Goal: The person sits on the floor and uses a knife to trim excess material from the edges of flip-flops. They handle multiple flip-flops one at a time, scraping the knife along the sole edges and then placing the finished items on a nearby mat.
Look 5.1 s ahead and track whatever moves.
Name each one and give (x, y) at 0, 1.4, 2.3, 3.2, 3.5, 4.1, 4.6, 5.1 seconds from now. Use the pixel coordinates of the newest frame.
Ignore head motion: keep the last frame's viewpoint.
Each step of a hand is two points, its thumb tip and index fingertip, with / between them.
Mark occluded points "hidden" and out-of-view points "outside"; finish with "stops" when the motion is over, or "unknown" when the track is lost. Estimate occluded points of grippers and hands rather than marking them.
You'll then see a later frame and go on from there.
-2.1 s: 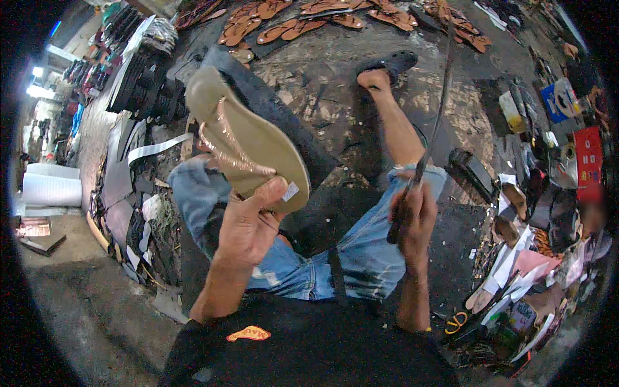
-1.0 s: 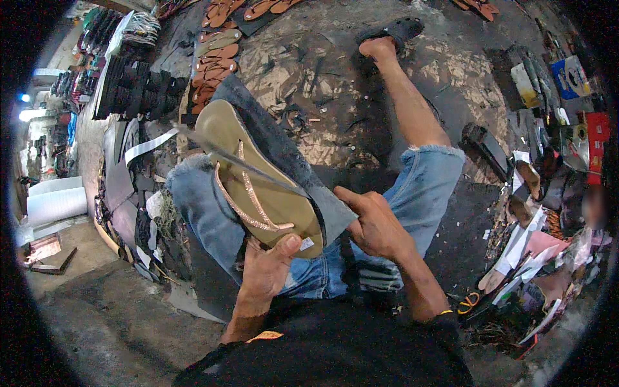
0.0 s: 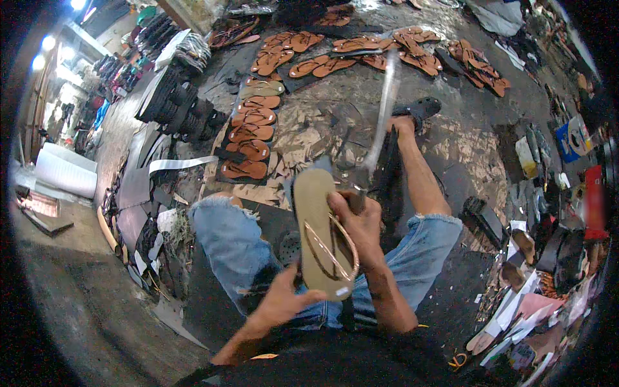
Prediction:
long knife: (375, 150) (325, 207) (364, 278) (315, 248) (368, 209) (450, 187) (393, 197) (371, 166)
olive flip-flop with glittery straps: (323, 234) (288, 275) (296, 207) (284, 228) (299, 228) (424, 117) (463, 79) (463, 79)
long rubber sheet with a row of flip-flops: (254, 116) (254, 116) (254, 116) (254, 116) (254, 116) (254, 116) (254, 116) (254, 98)
left hand: (324, 281)/(311, 250) (303, 246)/(303, 236) (307, 212)/(316, 203) (310, 267)/(304, 241) (327, 270)/(320, 254) (199, 205)/(207, 197) (228, 177)/(219, 177) (229, 160)/(226, 157)
right hand: (336, 195)/(333, 196) (332, 224)/(341, 235) (374, 317)/(372, 315) (345, 273)/(350, 264) (346, 247)/(344, 244) (479, 168)/(458, 155) (387, 215)/(386, 221) (378, 201)/(390, 185)

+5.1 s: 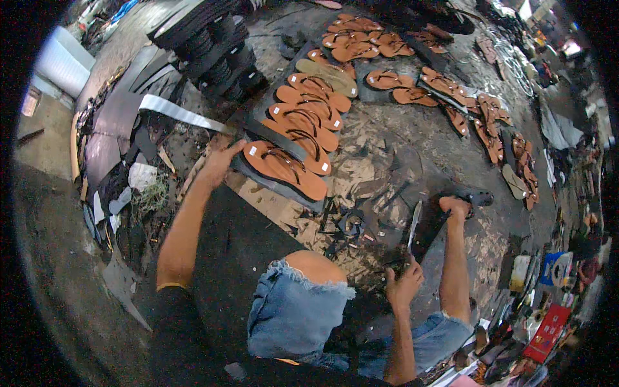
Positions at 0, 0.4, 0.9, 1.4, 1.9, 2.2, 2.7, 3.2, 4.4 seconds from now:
long rubber sheet with a row of flip-flops: (319, 87) (349, 133) (330, 149) (323, 127) (322, 201) (330, 193) (337, 156) (387, 176) (489, 245)
brown flip-flop with dark straps: hidden hidden hidden hidden (347, 108) (347, 108) (347, 108) (347, 108) (420, 214)
brown flip-flop with dark straps: hidden hidden hidden hidden (347, 125) (347, 125) (347, 125) (347, 125) (458, 219)
narrow gray rubber strip: (274, 138) (274, 138) (309, 207) hidden hidden hidden hidden hidden hidden
left hand: (248, 149)/(242, 138) (289, 207)/(288, 212) (246, 253)/(241, 239) (303, 139)/(294, 126) (250, 261)/(246, 251) (290, 259)/(296, 243) (328, 130)/(321, 127) (376, 174)/(367, 167) (359, 145)/(353, 150)
right hand: (396, 269)/(414, 259) (346, 259)/(373, 246) (346, 260)/(336, 232) (327, 199)/(318, 166) (325, 275)/(312, 232) (340, 231)/(338, 204) (326, 219)/(338, 184) (314, 253)/(390, 218) (534, 247)/(534, 244)

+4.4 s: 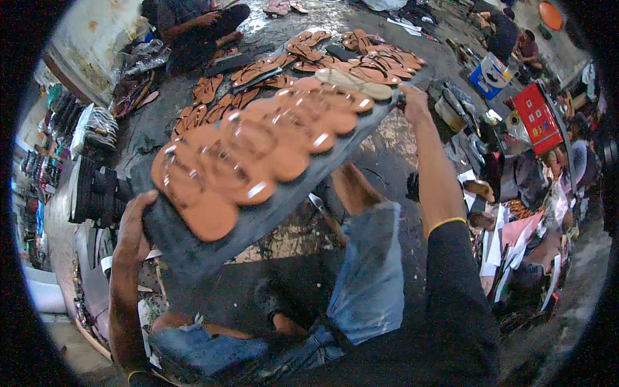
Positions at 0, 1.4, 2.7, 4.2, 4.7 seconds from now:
long knife: (324, 213) (324, 213) (324, 213) (324, 213) (309, 226)
long rubber sheet with a row of flip-flops: (280, 145) (373, 154) (369, 143) (358, 127) (300, 177)
left hand: (147, 198)/(156, 201) (362, 212)/(373, 190) (361, 151)/(358, 148) (351, 141)/(293, 111) (235, 202)/(213, 187)
right hand: (384, 87)/(388, 84) (389, 210)/(389, 192) (370, 156)/(377, 136) (330, 188)/(332, 165) (316, 230)/(315, 221)

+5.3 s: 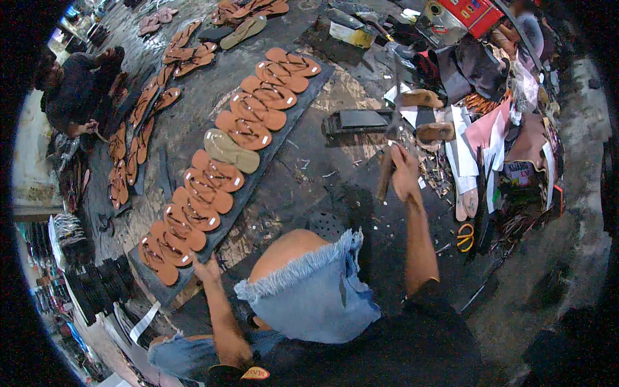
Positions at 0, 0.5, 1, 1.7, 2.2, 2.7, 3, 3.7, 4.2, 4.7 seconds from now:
long knife: (392, 135) (366, 123) (374, 130) (414, 204) (275, 278) (202, 277) (190, 265) (194, 267) (228, 262) (216, 278)
long rubber sheet with a row of flip-flops: (230, 160) (238, 136) (242, 132) (214, 131) (209, 192) (198, 207) (192, 211) (197, 196) (205, 191) (198, 206)
brown flip-flop with dark straps: (158, 261) (185, 239) (180, 223) (139, 175) (191, 257) (183, 257) (182, 260) (207, 249) (182, 263) (181, 281)
brown flip-flop with dark straps: (171, 245) (194, 219) (195, 206) (157, 164) (195, 235) (184, 236) (182, 239) (184, 246) (181, 243) (178, 256)
short dark rubber offcut: hidden hidden hidden hidden (184, 283) (175, 283) (174, 286) (167, 303) stops
left hand: (192, 251)/(196, 249) (199, 248)/(208, 248) (199, 234)/(204, 249) (163, 198)/(163, 207) (210, 284)/(223, 286) (205, 287)/(219, 299) (200, 290)/(213, 300) (201, 280)/(216, 275) (192, 268)/(199, 263) (196, 289)/(204, 283)
right hand: (391, 147)/(385, 148) (374, 142)/(374, 143) (378, 149)/(382, 135) (404, 191)/(412, 180) (293, 280)/(294, 270) (242, 293)/(256, 291) (234, 286)/(234, 277) (229, 278)/(243, 290) (274, 288)/(279, 285) (245, 291)/(262, 287)

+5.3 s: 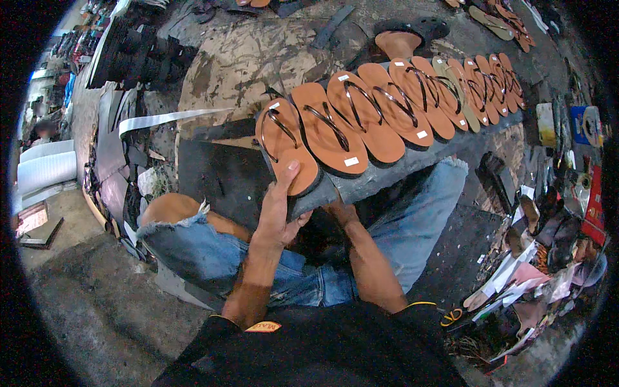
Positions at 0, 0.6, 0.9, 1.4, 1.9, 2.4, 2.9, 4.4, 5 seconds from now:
long knife: (324, 174) (292, 90) (335, 134) (336, 259) (309, 221) (457, 172) (360, 202) (324, 102) (364, 241)
long rubber sheet with a row of flip-flops: (406, 111) (437, 105) stops
brown flip-flop with dark straps: (286, 145) (251, 187) (302, 246) (287, 293) (289, 292) (234, 170) (279, 208) (277, 239) (285, 302)
brown flip-flop with dark straps: (329, 129) (330, 147) stops
left hand: (293, 164)/(306, 172) (284, 234)/(284, 227) (261, 204)/(270, 188) (256, 244)/(266, 230) (287, 251)/(287, 238) (262, 217)/(259, 182) (323, 242)/(320, 212) (299, 272)/(280, 237) (262, 247)/(284, 234)
right hand: (315, 186)/(318, 173) (285, 121)/(275, 133) (313, 198)/(316, 172) (363, 304)/(366, 292) (334, 238)/(342, 229) (430, 229)/(414, 203) (381, 253)/(388, 239) (302, 119)/(302, 116) (383, 278)/(378, 271)

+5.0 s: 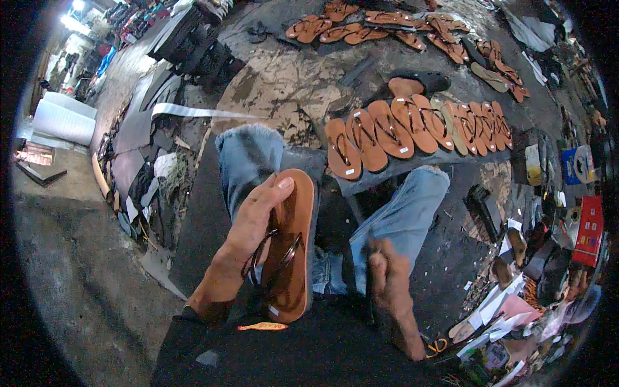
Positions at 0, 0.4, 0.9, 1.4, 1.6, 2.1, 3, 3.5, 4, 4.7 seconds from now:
long knife: (360, 218) (329, 210) (372, 172) (357, 178) (352, 183) (404, 189) (417, 169) (323, 166) (320, 167) (305, 97)
long rubber sheet with a row of flip-flops: (426, 134) (426, 134) (426, 134) (426, 134) (426, 134) (426, 134) (416, 127) (402, 126) (400, 124) (420, 123)
brown flip-flop with dark straps: (287, 245) (288, 245) (283, 198) (300, 148) (297, 155) (298, 179) hidden hidden hidden hidden
brown flip-flop with dark straps: (342, 149) (342, 149) (342, 149) (342, 149) (342, 149) (342, 149) (319, 120) (304, 124) (307, 123) (286, 140)
left hand: (285, 181)/(301, 182) (299, 198)/(302, 196) (332, 193)/(339, 164) (308, 156)/(310, 143) (304, 165)/(304, 149) (310, 209)/(309, 189) (328, 136)/(329, 141) (306, 142)/(312, 147) (312, 143)/(315, 148) (294, 187)/(289, 183)
right hand: (375, 253)/(369, 250) (356, 240)/(360, 232) (374, 175)/(365, 179) (367, 240)/(376, 234) (377, 230)/(386, 228) (388, 192)/(378, 199) (391, 216)/(386, 213) (329, 204)/(338, 210) (327, 187)/(334, 178) (294, 116)/(281, 131)

